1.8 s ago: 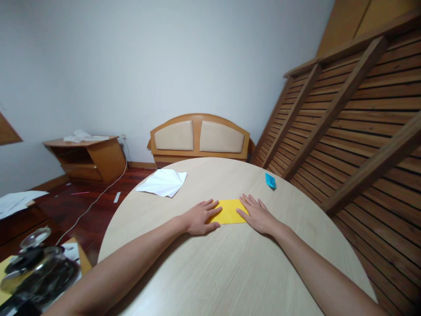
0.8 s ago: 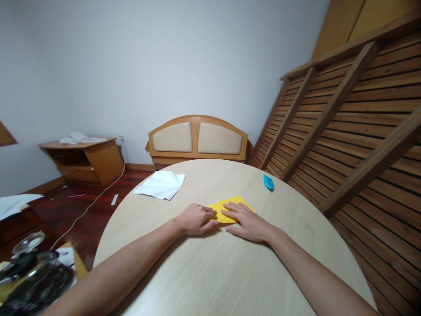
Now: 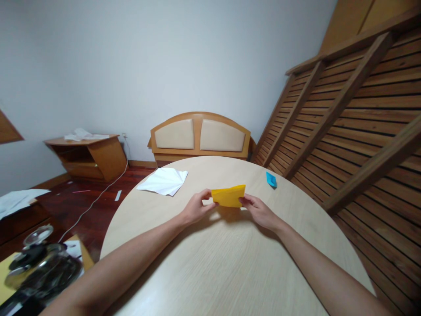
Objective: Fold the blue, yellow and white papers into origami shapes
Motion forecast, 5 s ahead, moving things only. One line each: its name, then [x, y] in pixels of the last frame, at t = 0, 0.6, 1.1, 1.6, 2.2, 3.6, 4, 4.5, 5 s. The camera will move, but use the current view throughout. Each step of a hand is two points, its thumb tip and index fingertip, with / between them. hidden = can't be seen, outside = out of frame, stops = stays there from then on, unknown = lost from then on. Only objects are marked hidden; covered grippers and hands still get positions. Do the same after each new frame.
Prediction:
yellow paper: [228, 196] [226, 196] [228, 205] [224, 215] [226, 217] [227, 203] [225, 204] [224, 214] [225, 214]
left hand: [218, 203]/[219, 196] [220, 198]/[217, 196] [219, 199]/[217, 198] [214, 202]/[219, 204] [221, 204]/[219, 205] [221, 205]/[216, 204] [215, 204]/[213, 199] [215, 213]/[221, 204] [217, 219]/[224, 209]
right hand: [238, 198]/[228, 196] [234, 198]/[228, 196] [233, 202]/[229, 198] [235, 205]/[228, 206] [229, 203]/[227, 202] [238, 193]/[238, 196] [235, 201]/[236, 194] [229, 218]/[225, 210] [229, 227]/[224, 209]

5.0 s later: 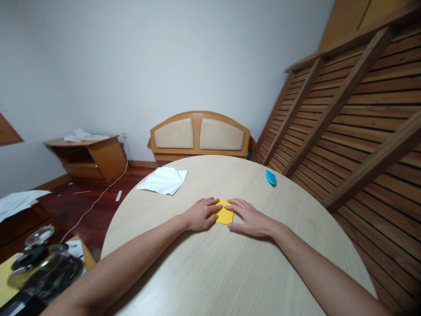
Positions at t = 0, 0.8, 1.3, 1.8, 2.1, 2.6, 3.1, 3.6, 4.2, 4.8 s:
yellow paper: [225, 212] [222, 214] [218, 212] [221, 213] [222, 213] [223, 213] [231, 198] [229, 203] [229, 199] [228, 199]
left hand: [217, 217]/[224, 207] [220, 223]/[223, 203] [209, 206]/[212, 193] [215, 215]/[221, 205] [220, 222]/[221, 216] [216, 208]/[219, 208] [215, 208]/[221, 205] [217, 222]/[225, 215] [217, 212]/[215, 215] [212, 207]/[218, 200]
right hand: [229, 225]/[223, 208] [229, 234]/[220, 214] [226, 219]/[222, 217] [229, 229]/[221, 213] [228, 220]/[224, 219] [231, 213]/[225, 202] [247, 193]/[240, 192] [236, 216]/[224, 206] [233, 211]/[230, 210] [233, 207]/[225, 204]

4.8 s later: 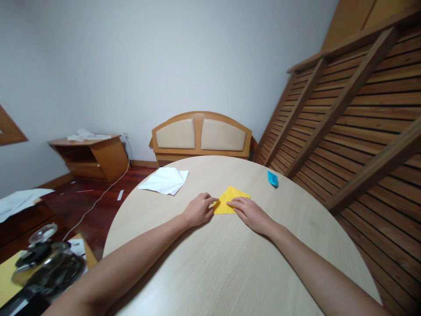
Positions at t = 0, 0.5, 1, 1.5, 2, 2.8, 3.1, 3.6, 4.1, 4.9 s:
yellow paper: [229, 200] [229, 200] [230, 199] [230, 199] [229, 200] [229, 203] [229, 202] [227, 204] [225, 210] [218, 212]
left hand: [213, 208]/[219, 201] [214, 215]/[224, 205] [212, 205]/[219, 196] [215, 211]/[217, 202] [216, 211]/[222, 202] [220, 213]/[220, 214] [216, 211]/[216, 211] [215, 202]/[217, 202] [217, 196]/[217, 194] [216, 192]/[214, 196]
right hand: [234, 208]/[226, 205] [228, 219]/[220, 209] [224, 230]/[219, 208] [225, 230]/[220, 208] [229, 231]/[221, 210] [232, 222]/[224, 214] [232, 212]/[226, 211] [236, 205]/[233, 204] [235, 200]/[236, 199] [232, 213]/[221, 195]

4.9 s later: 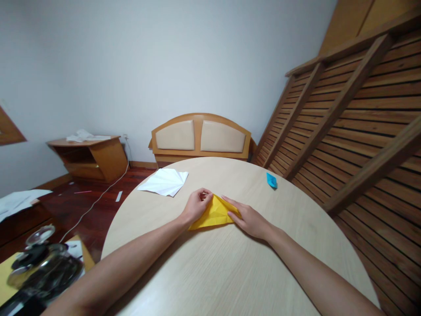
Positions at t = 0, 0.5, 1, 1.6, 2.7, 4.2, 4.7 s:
yellow paper: [216, 213] [221, 206] [217, 210] [218, 211] [216, 213] [221, 216] [220, 215]
left hand: [215, 194]/[213, 197] [212, 194]/[213, 191] [213, 194]/[212, 194] [216, 197]/[214, 193] [212, 194]/[211, 198] [217, 218]/[224, 207] [217, 218]/[223, 207]
right hand: [231, 214]/[220, 197] [233, 198]/[230, 202] [239, 203]/[231, 200] [236, 205]/[232, 196] [227, 209]/[232, 218] [227, 222]/[220, 215] [227, 225]/[221, 224]

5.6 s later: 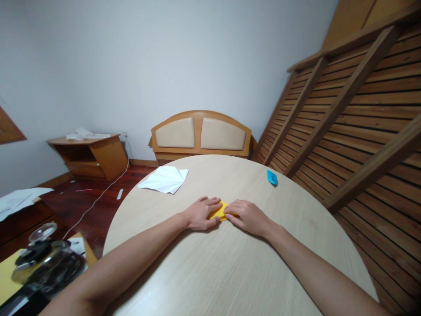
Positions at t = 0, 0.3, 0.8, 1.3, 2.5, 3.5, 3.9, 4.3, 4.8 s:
yellow paper: [220, 212] [221, 212] [222, 211] [223, 208] [224, 207] [225, 208] [226, 208] [230, 219] [232, 223]
left hand: [220, 220]/[226, 208] [222, 220]/[228, 208] [221, 220]/[227, 205] [218, 219]/[224, 198] [213, 203]/[222, 189] [220, 196]/[217, 188] [220, 198]/[214, 198] [225, 204]/[220, 208] [224, 206]/[222, 210]
right hand: [227, 215]/[223, 216] [227, 214]/[224, 215] [229, 207]/[226, 209] [233, 209]/[228, 206] [233, 199]/[233, 197] [237, 201]/[229, 203] [237, 195]/[232, 189] [228, 204]/[226, 199] [229, 199]/[226, 201]

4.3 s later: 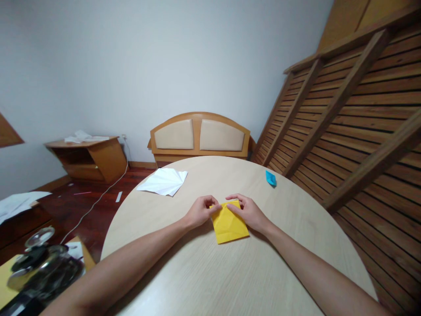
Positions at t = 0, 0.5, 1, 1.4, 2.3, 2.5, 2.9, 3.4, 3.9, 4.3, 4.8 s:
yellow paper: [229, 221] [231, 224] [226, 211] [227, 211] [223, 211] [223, 211] [223, 209] [223, 207] [222, 208] [224, 211] [225, 212]
left hand: [224, 206]/[219, 209] [223, 207]/[221, 212] [217, 199]/[215, 203] [218, 208]/[222, 199] [217, 214]/[222, 205] [218, 212]/[223, 209] [219, 216]/[225, 214] [219, 216]/[224, 214] [219, 217]/[223, 213] [221, 221]/[226, 210] [219, 218]/[225, 204]
right hand: [227, 206]/[225, 201] [228, 200]/[225, 202] [228, 203]/[228, 196] [232, 202]/[231, 198] [225, 219]/[219, 210] [226, 224]/[220, 212] [226, 225]/[222, 221] [224, 224]/[219, 225] [227, 223]/[224, 224] [228, 215]/[226, 217] [233, 208]/[228, 203]

